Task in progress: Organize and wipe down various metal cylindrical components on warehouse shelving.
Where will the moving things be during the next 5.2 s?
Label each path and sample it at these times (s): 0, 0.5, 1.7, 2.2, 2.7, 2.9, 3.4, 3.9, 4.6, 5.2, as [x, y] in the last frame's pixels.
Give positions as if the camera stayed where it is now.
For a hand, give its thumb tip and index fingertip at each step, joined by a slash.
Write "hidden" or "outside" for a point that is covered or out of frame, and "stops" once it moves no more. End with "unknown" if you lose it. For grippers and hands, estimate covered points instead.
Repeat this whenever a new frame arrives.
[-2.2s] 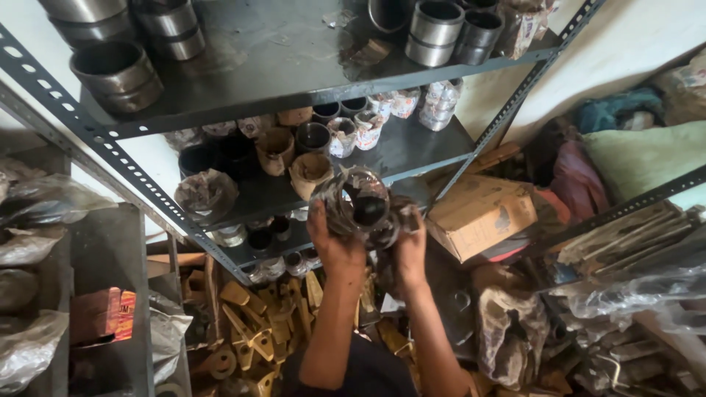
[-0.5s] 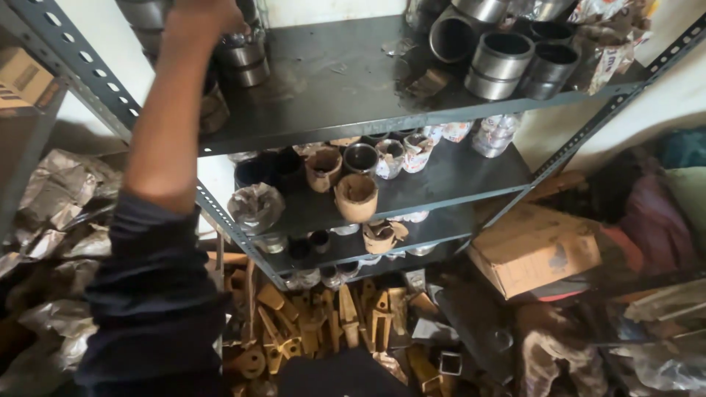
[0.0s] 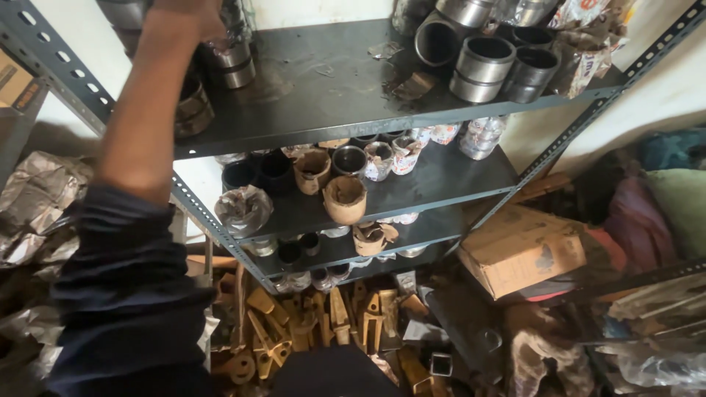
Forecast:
dark cleaning rag: hidden hidden [401, 263] [380, 240] [395, 259] [390, 265] [434, 257] [402, 260] [467, 267] [269, 109]
left hand: [223, 50]/[214, 14] [234, 59]/[215, 23] [388, 249]/[384, 242] [380, 217]/[370, 213] [410, 226]/[398, 221] [406, 236]/[398, 224] [401, 269]/[399, 258] [406, 259]/[401, 239] [366, 262]/[367, 246] [122, 99]/[59, 99]

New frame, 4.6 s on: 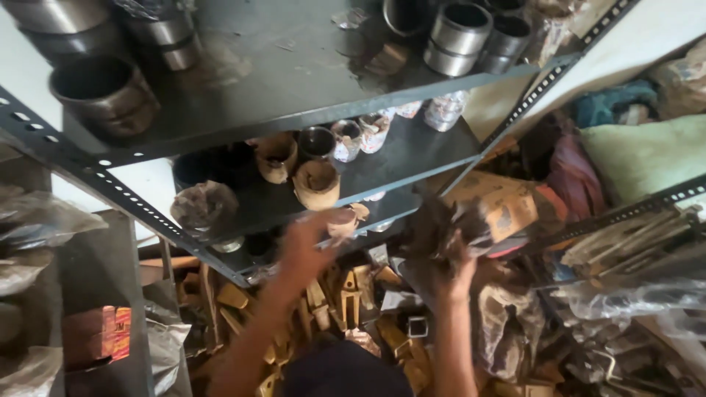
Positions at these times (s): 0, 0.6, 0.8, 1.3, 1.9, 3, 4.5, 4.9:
dark cleaning rag: [439, 229] [224, 79] [243, 73] [392, 66] [488, 131] [265, 35] [539, 143] [446, 41]
left hand: [345, 234]/[345, 218] [42, 72]/outside [39, 73]/outside [44, 70]/outside [48, 66]/outside [48, 52]/outside [66, 84]/outside [66, 96]/outside
right hand: [460, 233]/[454, 231] [222, 132]/[216, 89] [238, 103]/[238, 63] [419, 99]/[418, 87] [506, 146]/[507, 119] [270, 55]/[251, 36] [556, 157]/[568, 129] [458, 43]/outside

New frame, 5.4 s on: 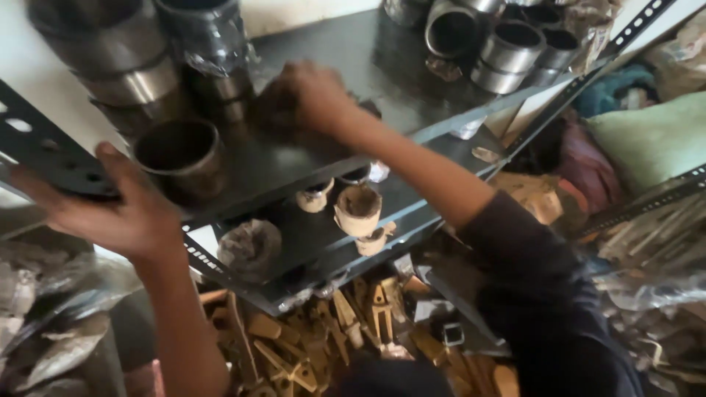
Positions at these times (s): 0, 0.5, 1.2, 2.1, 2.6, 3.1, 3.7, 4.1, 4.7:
dark cleaning rag: [289, 105] [428, 78] [302, 48] [420, 95] [276, 78] [373, 58] [287, 122] [466, 113] hidden
left hand: [114, 156]/[23, 168] [96, 148]/[0, 156] [116, 146]/[42, 144] [103, 142]/[40, 138] [87, 140]/[36, 131] [73, 133]/[9, 129] [84, 141]/[20, 132] [141, 149]/[89, 144] [406, 126]/[429, 96]
right hand: [279, 112]/[278, 82] [435, 71]/[443, 54] [340, 70]/[311, 57] [437, 117]/[439, 117] [320, 91]/[283, 81] [409, 72]/[388, 62] [315, 155]/[292, 142] [499, 137]/[485, 120] outside/[545, 392]

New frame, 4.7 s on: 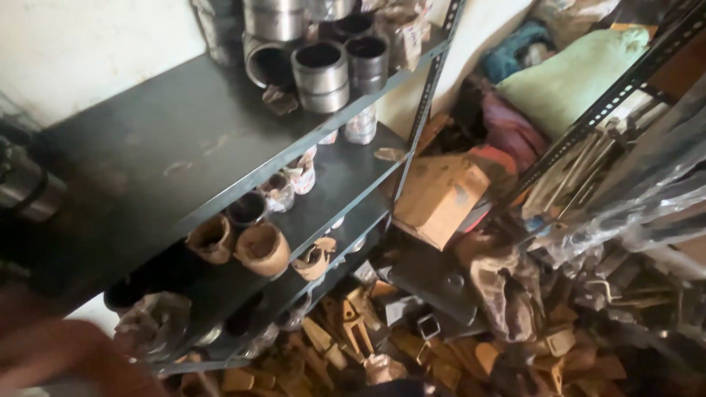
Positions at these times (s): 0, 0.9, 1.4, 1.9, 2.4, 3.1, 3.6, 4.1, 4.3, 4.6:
dark cleaning rag: hidden hidden [398, 223] [283, 240] [312, 238] [285, 172] [242, 138] [243, 134] [242, 137] [249, 133]
shiny grooved steel bushing: [321, 76] [295, 113] [318, 249] [297, 270] [274, 264] [155, 229] [58, 102] [43, 91] [34, 98] [49, 104]
left hand: [105, 222]/[74, 204] [305, 85]/[287, 94] [277, 241]/[290, 230] [284, 282]/[281, 262] [278, 276]/[256, 274] [200, 213]/[178, 220] [103, 112]/[79, 96] [75, 109]/[57, 94] [76, 81]/[61, 73] [214, 74]/[189, 53]
right hand: [505, 358]/[508, 350] [511, 350]/[513, 335] [416, 256]/[420, 228] [295, 249]/[278, 226] [321, 231]/[313, 214] [292, 170]/[288, 163] [242, 131]/[241, 117] [244, 130]/[241, 117] [244, 131]/[244, 117] [249, 134]/[246, 118]

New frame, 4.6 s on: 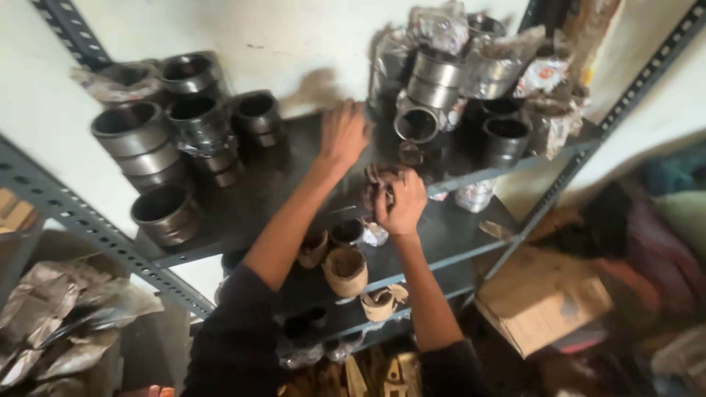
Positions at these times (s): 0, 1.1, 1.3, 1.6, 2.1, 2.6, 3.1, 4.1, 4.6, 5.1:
dark cleaning rag: [381, 187] [380, 195] [378, 193] [405, 205] [309, 293] [358, 282] [372, 182] [364, 186] stops
wide grooved steel bushing: [434, 78] [368, 81] [330, 134] [299, 270] [312, 308] [304, 312] [258, 209] [264, 177] [261, 188] [268, 151]
left hand: [372, 126]/[360, 105] [369, 61]/[361, 70] [287, 127]/[284, 121] [261, 287]/[267, 266] [295, 325]/[288, 300] [256, 325]/[265, 304] [243, 199]/[241, 204] [291, 201]/[282, 181] [258, 213]/[249, 185] [265, 161]/[263, 143]
right hand: [380, 187]/[384, 174] [381, 189]/[386, 176] [378, 185]/[387, 174] [414, 187]/[421, 186] [288, 285]/[307, 265] [350, 264]/[364, 261] [367, 167]/[378, 162] [364, 167]/[374, 165] stops

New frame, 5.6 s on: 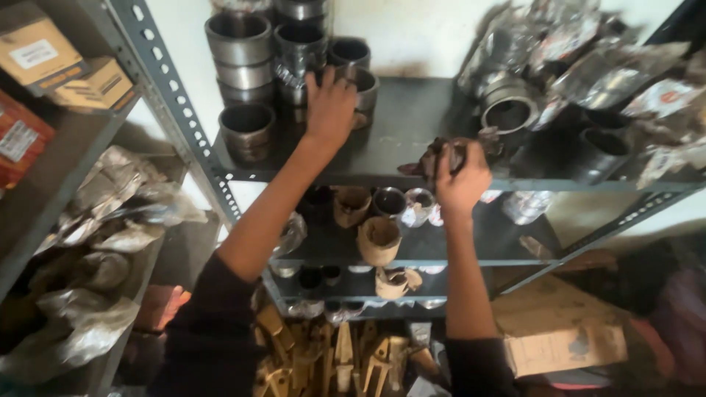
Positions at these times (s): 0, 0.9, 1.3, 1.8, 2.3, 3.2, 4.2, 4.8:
dark cleaning rag: [439, 161] [443, 157] [444, 159] [438, 162] [443, 166] [451, 159] [443, 175] [384, 243]
shiny grooved steel bushing: [349, 57] [417, 76] [414, 81] [414, 81] [417, 77] [407, 85] stops
wide grooved steel bushing: [353, 96] [345, 79] [353, 80] [345, 53] [346, 63] stops
dull grooved steel bushing: [509, 108] [509, 108] [509, 108] [509, 108] [509, 108] [523, 98] [402, 233] [369, 227]
left hand: [362, 114]/[349, 91] [391, 98]/[409, 66] [363, 102]/[382, 65] [371, 61]/[374, 45] [422, 96]/[429, 76] [519, 113]/[517, 79] [380, 179]/[390, 186] [331, 197]/[348, 203]
right hand: [446, 146]/[455, 145] [455, 144]/[462, 142] [452, 145]/[460, 142] [450, 148]/[458, 146] [453, 151]/[460, 149] [459, 150]/[468, 145] [454, 160]/[455, 157] [365, 234]/[381, 235]

